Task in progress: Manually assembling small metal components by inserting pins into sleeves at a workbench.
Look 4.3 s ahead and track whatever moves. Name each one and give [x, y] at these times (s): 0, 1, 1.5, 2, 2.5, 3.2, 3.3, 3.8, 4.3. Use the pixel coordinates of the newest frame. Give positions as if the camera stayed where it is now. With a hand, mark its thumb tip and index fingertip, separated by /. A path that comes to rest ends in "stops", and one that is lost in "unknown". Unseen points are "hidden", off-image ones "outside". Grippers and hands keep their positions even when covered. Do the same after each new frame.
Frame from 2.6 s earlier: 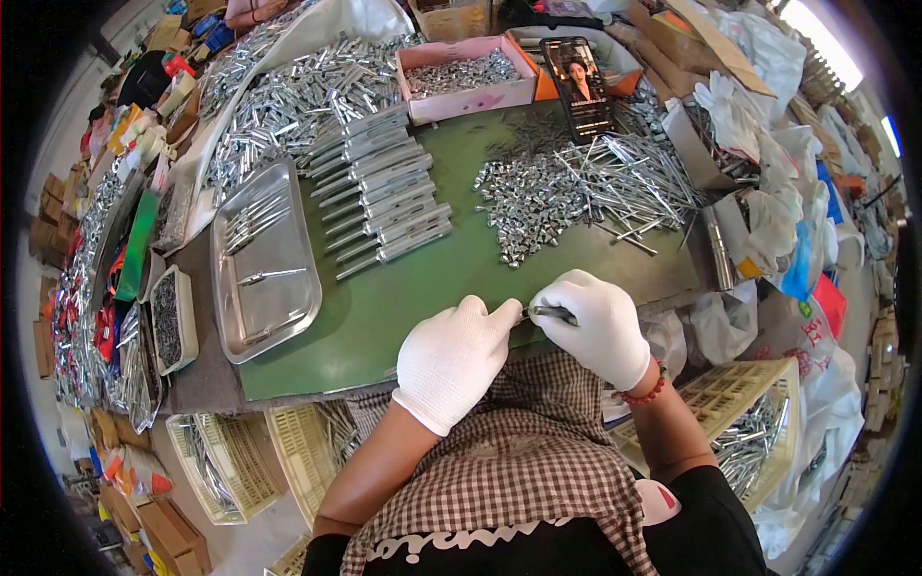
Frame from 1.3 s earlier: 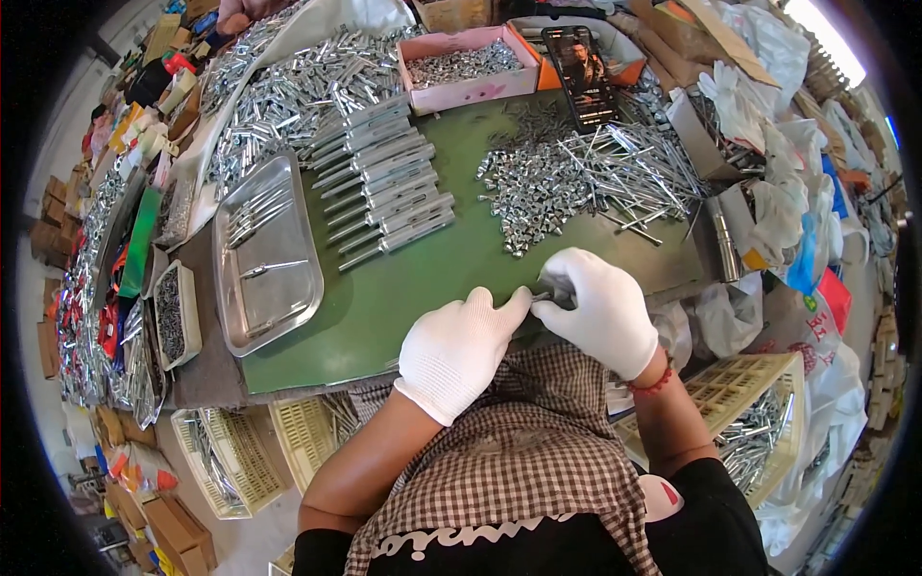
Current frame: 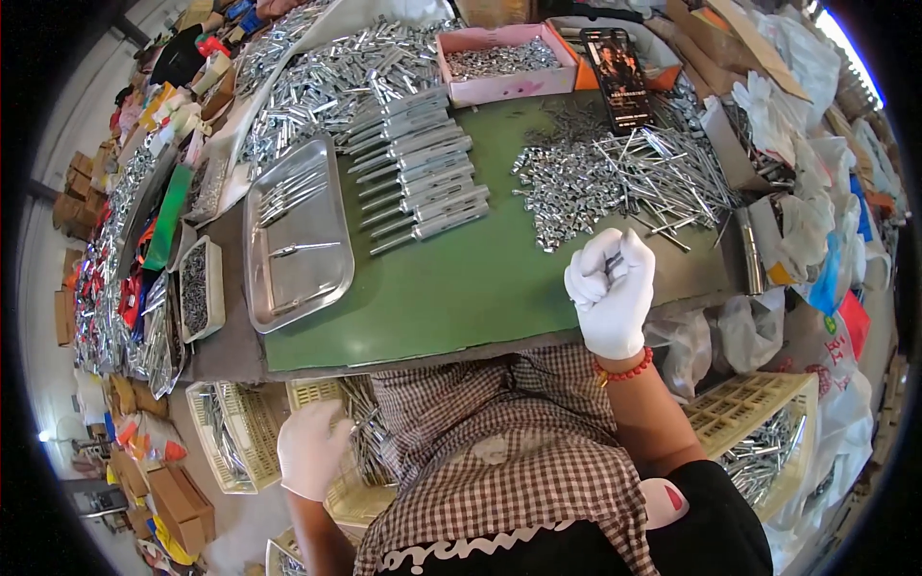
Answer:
small metal hand tool: [612, 265] [580, 265] [579, 274] [592, 283] [611, 275] [592, 282] [579, 298] [623, 213] [621, 227]
metal sleeve with pin: [442, 225] [534, 298] [540, 304] [539, 301] [547, 298] [550, 298] stops
left hand: [352, 418]/[344, 403] [518, 321]/[522, 284] [528, 330]/[532, 293] [520, 318]/[534, 286] [521, 312]/[538, 296] [526, 313]/[540, 297] [526, 312]/[541, 296] [523, 316]/[536, 302] [523, 316]/[536, 302]
right hand: [630, 229]/[592, 271] [565, 270]/[546, 270] [561, 284]/[561, 304] [574, 297]/[575, 287] [592, 281]/[589, 267] [575, 283]/[575, 272] [565, 298]/[566, 289] [609, 222]/[619, 216] [610, 232]/[619, 226]

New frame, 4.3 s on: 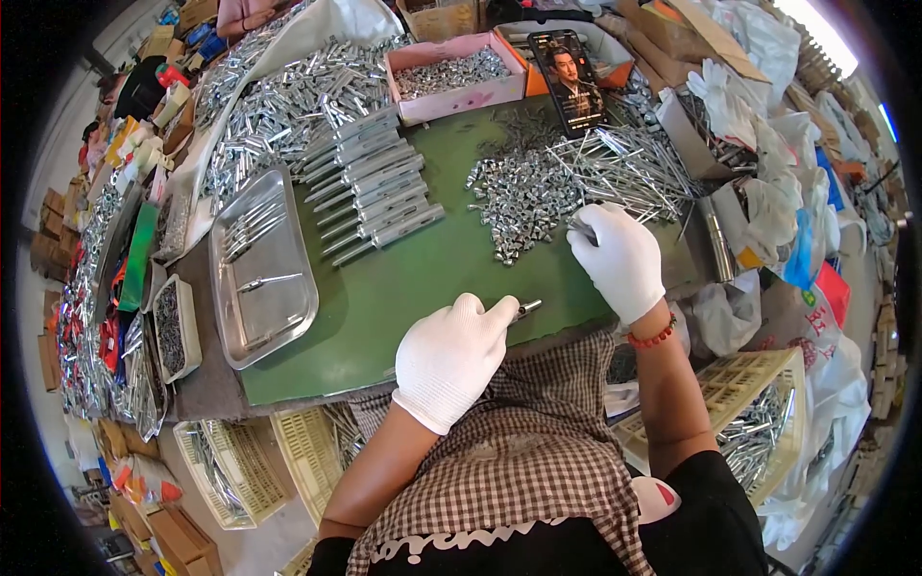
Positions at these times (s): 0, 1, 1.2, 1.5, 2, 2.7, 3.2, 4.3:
small metal hand tool: [582, 229] [541, 308] [545, 302] [574, 257] [573, 287] [558, 276] [556, 264] [555, 286]
metal sleeve with pin: [520, 311] [518, 312] [521, 308] [523, 310] [463, 340] hidden hidden hidden
metal sleeve with pin: [399, 230] [399, 230] [399, 230] [399, 230] [399, 230] [399, 230] [404, 247] [513, 306]
left hand: [490, 329]/[502, 314] [500, 331]/[509, 307] [502, 330]/[509, 305] [502, 332]/[511, 307] [511, 326]/[499, 321] [389, 342]/[390, 318] [418, 252]/[407, 240] [489, 321]/[503, 302]
right hand: [571, 236]/[580, 229] [528, 313]/[539, 306] [529, 303]/[543, 299] [589, 225]/[551, 268] [585, 254]/[551, 296] [567, 241]/[534, 279] [539, 270]/[511, 260] [540, 293]/[546, 293]

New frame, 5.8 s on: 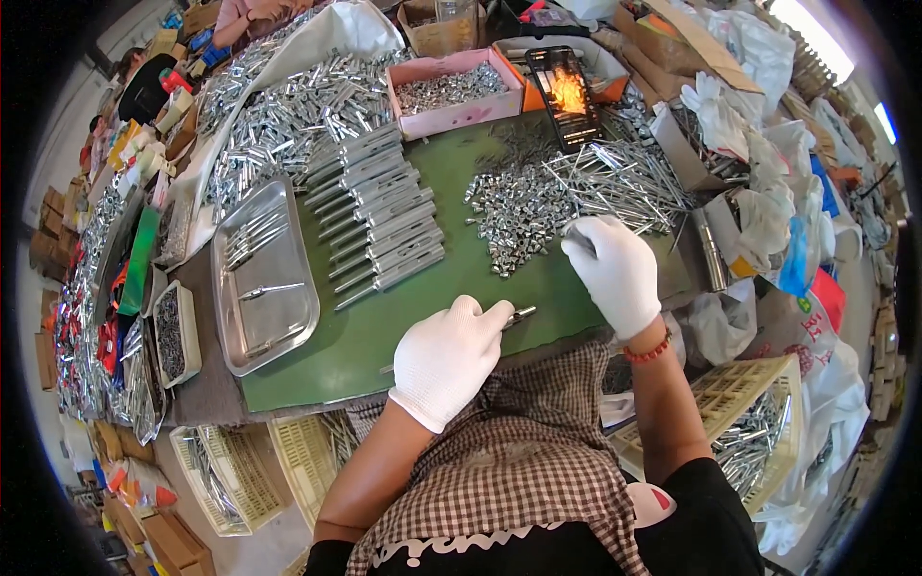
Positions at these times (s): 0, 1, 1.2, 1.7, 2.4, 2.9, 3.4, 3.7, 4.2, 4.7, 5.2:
small metal hand tool: [579, 240] [539, 316] [538, 316] [551, 289] [567, 288] [565, 277] [549, 263] [553, 277] [544, 298] [567, 284] [567, 250]
metal sleeve with pin: [516, 317] [513, 318] [514, 318] [510, 316] [461, 349] hidden hidden hidden hidden hidden hidden
metal sleeve with pin: [402, 272] [402, 272] [402, 272] [402, 272] [402, 272] [402, 272] [402, 272] [409, 288] [495, 327] [512, 326] [518, 319]
left hand: [489, 332]/[498, 320] [491, 330]/[501, 314] [491, 331]/[502, 312] [498, 331]/[505, 307] [503, 329]/[501, 324] [323, 452]/[312, 440] [427, 283]/[421, 259] [425, 294]/[422, 278] [487, 343]/[488, 307] [486, 338]/[502, 318] [491, 336]/[504, 319]
right hand: [567, 245]/[568, 239] [530, 319]/[529, 314] [529, 320]/[529, 315] [531, 284]/[540, 297] [578, 258]/[550, 304] [582, 243]/[550, 288] [536, 268]/[514, 270] [542, 280]/[513, 271] [533, 302]/[519, 306] [548, 290]/[552, 288] [553, 259]/[562, 249]

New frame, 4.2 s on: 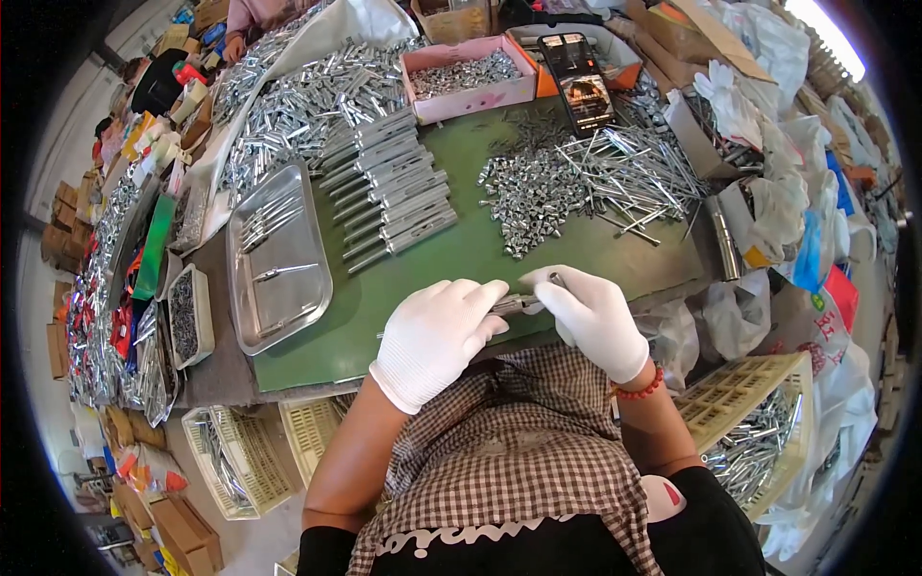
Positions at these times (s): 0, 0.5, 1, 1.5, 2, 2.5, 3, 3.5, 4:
small metal hand tool: [556, 281] [579, 268] [580, 234] [551, 303] [565, 236] [569, 290] [542, 303] [545, 298] [577, 245]
metal sleeve with pin: [504, 305] [522, 304] [528, 299] [523, 303] [525, 299] [523, 296] [518, 300] [522, 298] [525, 296]
left hand: [498, 325]/[499, 289] [498, 320]/[514, 300] stops
right hand: [544, 284]/[531, 289] [560, 273]/[564, 271] [566, 242]/[575, 233] [539, 307]/[541, 298] [556, 240]/[561, 233] [556, 292]/[549, 282] [543, 306]/[532, 294] [541, 300]/[535, 285] [590, 213]/[557, 249]

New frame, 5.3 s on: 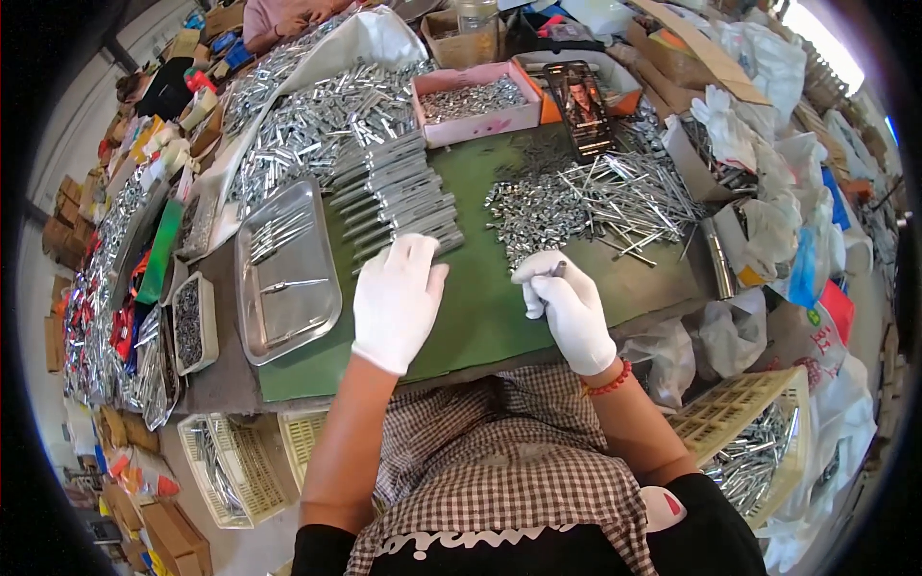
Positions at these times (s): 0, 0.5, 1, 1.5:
small metal hand tool: [558, 271] [561, 285] [544, 298] [559, 305]
metal sleeve with pin: [425, 251] [446, 291] [511, 322] [511, 321]
left hand: [436, 274]/[430, 257] [458, 302]/[459, 286] [509, 345]/[510, 308] [508, 342]/[505, 312]
right hand: [535, 281]/[521, 276] [546, 289]/[524, 279] [532, 304]/[532, 318] [539, 315]/[542, 320]

